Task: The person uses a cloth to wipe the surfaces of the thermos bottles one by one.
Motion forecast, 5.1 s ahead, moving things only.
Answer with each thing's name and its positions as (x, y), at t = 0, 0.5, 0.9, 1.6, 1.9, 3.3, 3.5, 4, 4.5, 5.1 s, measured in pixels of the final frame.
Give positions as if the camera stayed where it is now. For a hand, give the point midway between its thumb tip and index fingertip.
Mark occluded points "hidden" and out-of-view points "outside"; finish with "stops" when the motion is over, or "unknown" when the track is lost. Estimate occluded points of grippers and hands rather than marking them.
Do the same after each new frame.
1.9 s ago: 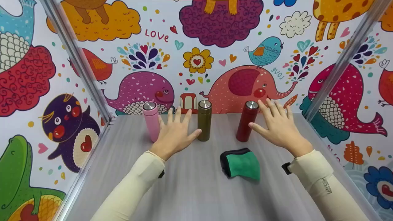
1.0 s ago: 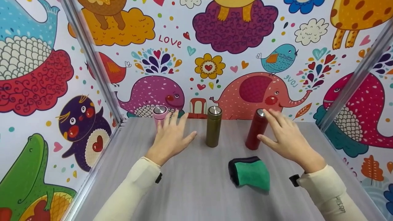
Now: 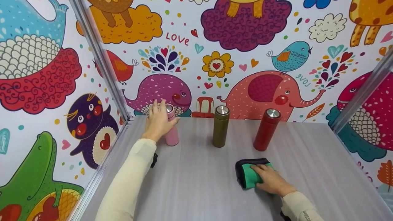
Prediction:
pink thermos bottle: (171, 127) (170, 120) (173, 120) (203, 143) (217, 155) (227, 164) (225, 166) stops
green and black cloth: (253, 173) (252, 172) (252, 171) (262, 172) (263, 166) (238, 169) (237, 176) (234, 182) (238, 163) (238, 163)
left hand: (171, 112) (167, 115) (170, 117) (200, 140) (216, 151) (227, 161) (226, 161) (224, 163) (223, 162) (227, 160)
right hand: (254, 178) (253, 180) (253, 178) (262, 173) (264, 168) (235, 171) (235, 175) (233, 178) (236, 163) (235, 166)

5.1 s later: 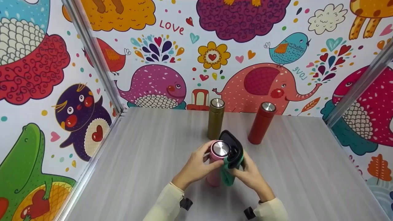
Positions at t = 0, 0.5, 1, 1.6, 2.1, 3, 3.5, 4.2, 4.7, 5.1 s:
green and black cloth: (232, 157) (227, 177) (228, 172) (231, 153) (230, 159) (226, 172) (232, 152) (233, 161) (227, 176) (229, 170)
right hand: (229, 159) (225, 171) (227, 168) (230, 153) (226, 160) (225, 168) (230, 153) (228, 161) (225, 171) (228, 166)

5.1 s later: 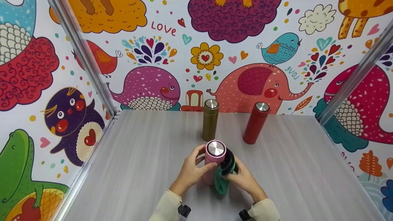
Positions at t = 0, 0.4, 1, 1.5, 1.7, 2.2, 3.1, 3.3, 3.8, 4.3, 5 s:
green and black cloth: (225, 171) (229, 155) (228, 160) (223, 177) (222, 176) (227, 162) (235, 156) (232, 157) (223, 152) (234, 160) (220, 153)
right hand: (223, 167) (227, 158) (223, 161) (220, 172) (220, 171) (223, 162) (227, 165) (221, 168) (221, 157) (223, 168) (217, 159)

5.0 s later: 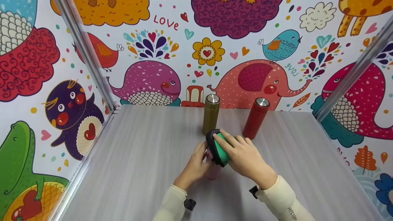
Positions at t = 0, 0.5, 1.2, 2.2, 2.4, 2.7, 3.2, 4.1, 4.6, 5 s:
pink thermos bottle: (214, 162) (214, 158) (208, 155) (191, 143) (188, 142) (187, 142) (189, 146) (185, 143) (188, 147) (186, 146)
green and black cloth: (222, 147) (234, 150) (246, 154) (232, 156) (231, 161) (231, 166) (231, 156) (228, 171) (229, 158) (228, 161)
left hand: (213, 150) (215, 150) (203, 149) (171, 145) (168, 145) (168, 145) (169, 148) (165, 147) stops
right hand: (219, 152) (229, 155) (245, 156) (234, 156) (231, 161) (230, 165) (231, 155) (228, 168) (227, 155) (226, 159)

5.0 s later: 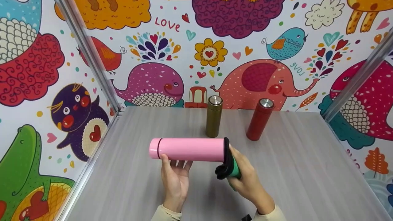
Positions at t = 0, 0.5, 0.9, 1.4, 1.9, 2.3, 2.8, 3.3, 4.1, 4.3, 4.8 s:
pink thermos bottle: (187, 149) (185, 148) (172, 130) (157, 108) (157, 115) stops
green and black cloth: (230, 165) (229, 174) (246, 173) (247, 174) (252, 176) (251, 178) (255, 174) (252, 173) (256, 178) (258, 178) (260, 179)
left hand: (166, 152) (164, 152) (153, 130) (149, 102) (150, 108) (152, 108) (160, 137) (168, 171) (204, 102) (212, 104) (213, 107)
right hand: (228, 162) (230, 171) (247, 174) (250, 174) (254, 175) (251, 177) (255, 175) (254, 174) (257, 177) (258, 178) (260, 178)

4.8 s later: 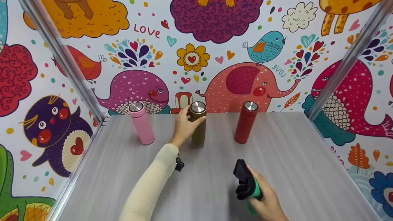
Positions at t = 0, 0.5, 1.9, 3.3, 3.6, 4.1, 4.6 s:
olive green thermos bottle: (198, 125) (195, 155) (197, 170) (202, 169) (204, 169) (202, 168) (201, 167)
green and black cloth: (247, 184) (242, 183) (211, 168) (218, 159) (218, 161) (214, 178) (214, 178)
left hand: (198, 113) (196, 143) (198, 160) (203, 159) (205, 158) (203, 158) (203, 157)
right hand: (248, 183) (243, 182) (207, 168) (214, 156) (215, 161) (212, 171) (212, 170)

